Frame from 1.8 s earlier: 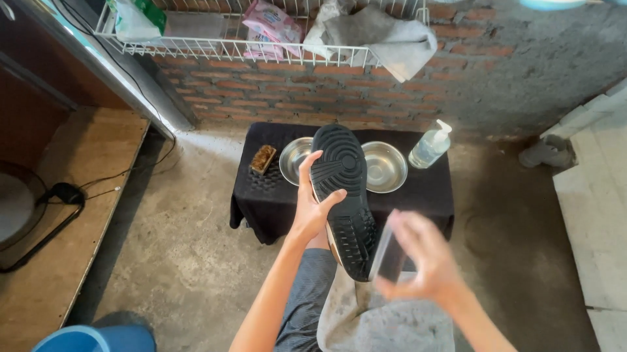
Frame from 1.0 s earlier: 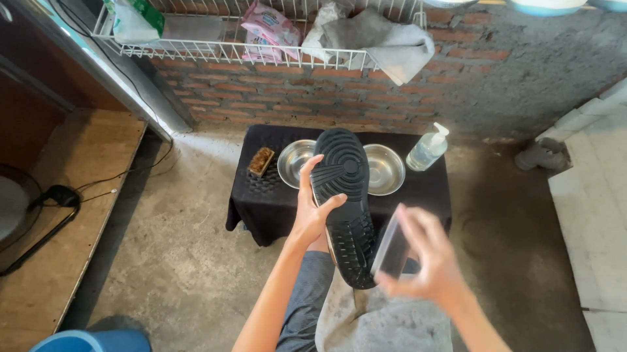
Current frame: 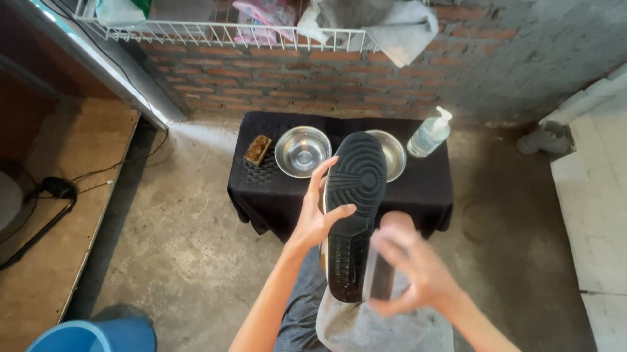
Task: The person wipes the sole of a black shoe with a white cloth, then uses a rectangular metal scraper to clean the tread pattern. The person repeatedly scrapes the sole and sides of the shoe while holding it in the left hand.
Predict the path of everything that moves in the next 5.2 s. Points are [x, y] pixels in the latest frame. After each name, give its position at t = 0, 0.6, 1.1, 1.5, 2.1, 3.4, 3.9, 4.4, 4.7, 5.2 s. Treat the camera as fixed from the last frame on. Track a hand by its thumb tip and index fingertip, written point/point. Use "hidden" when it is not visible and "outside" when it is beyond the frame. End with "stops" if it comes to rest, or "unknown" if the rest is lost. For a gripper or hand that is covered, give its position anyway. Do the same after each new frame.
black-soled sneaker: [353, 215] [352, 209] [350, 216] [356, 235] [362, 233] [369, 254] [367, 272] [373, 253] stops
rectangular scrubbing brush: [379, 271] [370, 281] [390, 252] [392, 249] [364, 317] [415, 191] [383, 230] [402, 170] [387, 189] [404, 162]
left hand: [353, 206]/[338, 159] [350, 201]/[335, 159] [348, 202]/[331, 162] [353, 223]/[338, 182] [362, 229]/[348, 185] [370, 240]/[363, 195] [377, 243]/[372, 192] [374, 238]/[365, 187] [374, 240]/[363, 185] [376, 239]/[362, 184]
right hand: [369, 304]/[377, 240] [363, 309]/[368, 244] [376, 286]/[385, 223] [376, 287]/[389, 223] outside/[356, 284] [390, 227]/[413, 166] [371, 249]/[391, 186] [380, 204]/[405, 142] [371, 213]/[397, 150] [383, 185]/[414, 133]

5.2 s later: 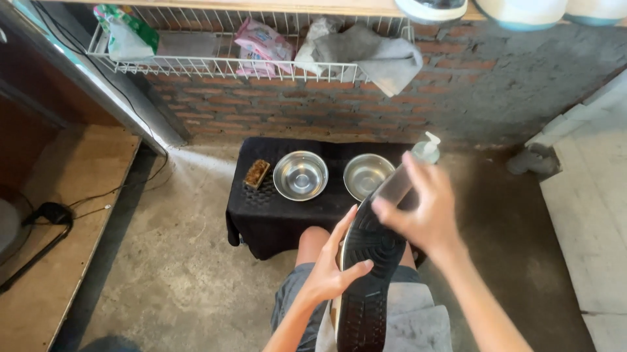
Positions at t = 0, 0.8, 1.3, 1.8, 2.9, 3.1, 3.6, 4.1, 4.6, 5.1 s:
black-soled sneaker: [367, 277] [366, 293] [366, 288] [371, 277] [368, 279] [365, 278] [372, 280] [371, 282] [367, 279] [363, 272]
rectangular scrubbing brush: [395, 186] [362, 230] [369, 224] [384, 199] [390, 188] [374, 202] [394, 184] [365, 210] [387, 180] [394, 203]
right hand: [376, 208]/[402, 158] [354, 245]/[372, 183] [356, 249]/[370, 186] [365, 228]/[390, 169] [373, 208]/[394, 157] [362, 222]/[379, 166] [375, 200]/[400, 151] [354, 226]/[374, 168] [369, 196]/[391, 155] [378, 221]/[401, 171]

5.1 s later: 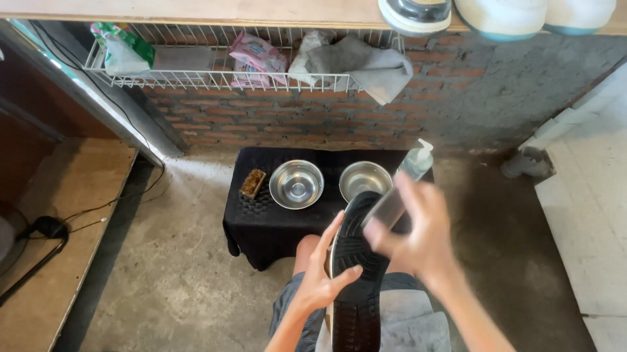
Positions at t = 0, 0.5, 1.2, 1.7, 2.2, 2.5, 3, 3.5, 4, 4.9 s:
black-soled sneaker: [359, 279] [354, 282] [352, 277] [361, 279] [357, 278] [357, 272] [351, 274] [368, 279] [368, 282] [369, 292]
rectangular scrubbing brush: [387, 209] [374, 252] [375, 274] [393, 222] [380, 258] [390, 232] [373, 294] [408, 202] [382, 215] [380, 227]
left hand: [360, 265]/[343, 212] [355, 263]/[338, 210] [357, 261]/[339, 207] [362, 265]/[347, 209] [362, 263]/[348, 208] [357, 255]/[338, 202] [355, 257]/[336, 204] [368, 266]/[350, 214] [367, 269]/[349, 216] [372, 273]/[353, 221]
right hand: [372, 227]/[393, 177] [363, 276]/[376, 209] [367, 295]/[373, 233] [378, 259]/[385, 198] [371, 284]/[377, 219] [375, 269]/[386, 203] [366, 319]/[369, 255] [387, 225]/[416, 175] [366, 233]/[393, 179] [365, 247]/[392, 192]

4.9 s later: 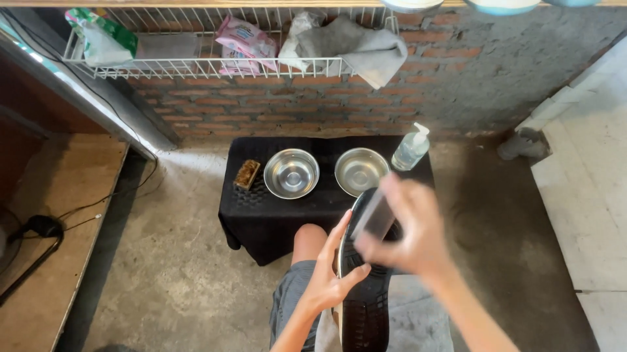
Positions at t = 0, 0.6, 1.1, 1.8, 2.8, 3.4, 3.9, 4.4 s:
black-soled sneaker: [365, 282] [364, 283] [359, 265] [358, 283] [360, 271] [359, 292] [359, 272] [361, 295]
rectangular scrubbing brush: [375, 216] [358, 216] [376, 179] [343, 220] [387, 173] [352, 230] [378, 183] [353, 240]
left hand: [368, 263]/[349, 211] [364, 261]/[344, 209] [359, 252]/[339, 201] [346, 242]/[336, 195] [359, 253]/[341, 200] [346, 267]/[338, 201] [361, 254]/[341, 200] [355, 261]/[336, 200]
right hand: [361, 237]/[387, 180] [348, 231]/[378, 174] [359, 200]/[387, 149] [332, 236]/[352, 175] [366, 191]/[395, 143] [343, 254]/[361, 186] [356, 216]/[382, 153] [346, 254]/[361, 189]

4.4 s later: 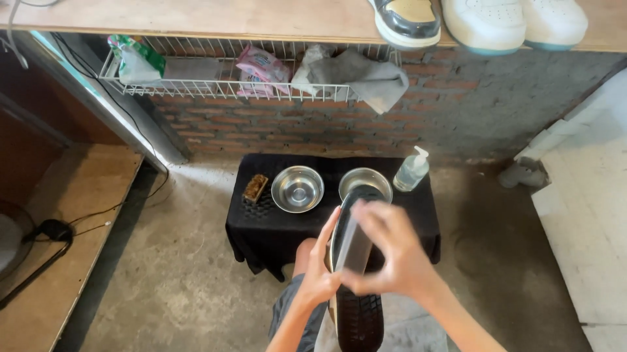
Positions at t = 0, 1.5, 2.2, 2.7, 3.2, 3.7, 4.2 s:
black-soled sneaker: [360, 298] [359, 295] [351, 271] [354, 272] [354, 260] [346, 245] [350, 254]
rectangular scrubbing brush: [354, 245] [358, 240] [371, 272] [381, 267] [391, 243] [352, 319] [372, 282]
left hand: [355, 265]/[339, 209] [357, 271]/[345, 212] [354, 256]/[336, 204] [354, 257]/[337, 205] [351, 244]/[330, 193] [341, 228]/[323, 191] [348, 239]/[330, 199]
right hand: [347, 259]/[363, 198] [353, 262]/[367, 198] [363, 289]/[374, 227] [368, 293]/[378, 231] [375, 280]/[388, 213] [353, 350]/[346, 273] [365, 322]/[366, 254]

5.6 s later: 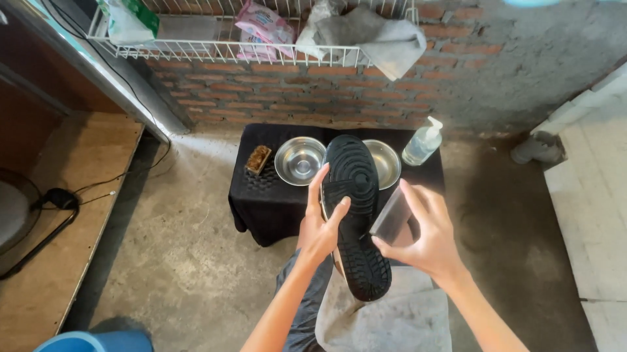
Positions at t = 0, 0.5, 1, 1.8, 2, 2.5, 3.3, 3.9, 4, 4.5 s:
black-soled sneaker: [355, 218] [355, 205] [352, 203] [354, 210] [355, 212] [355, 211] [354, 204] [361, 216] [358, 208] [362, 208]
rectangular scrubbing brush: [392, 215] [352, 269] [368, 229] [371, 220] [345, 275] [372, 215] [368, 242] [393, 216] [370, 246] [386, 216]
left hand: [345, 197]/[326, 163] [349, 186]/[335, 150] [347, 181]/[333, 146] [350, 191]/[339, 155] [350, 193]/[339, 157] [354, 192]/[343, 154] [348, 184]/[334, 148] [356, 191]/[342, 153] stops
right hand: [370, 245]/[397, 189] [343, 288]/[351, 224] [355, 260]/[365, 202] [352, 251]/[371, 195] [336, 298]/[342, 238] [353, 251]/[372, 191] [356, 267]/[382, 203] [371, 245]/[398, 191] [358, 270]/[379, 211] [367, 248]/[396, 192]

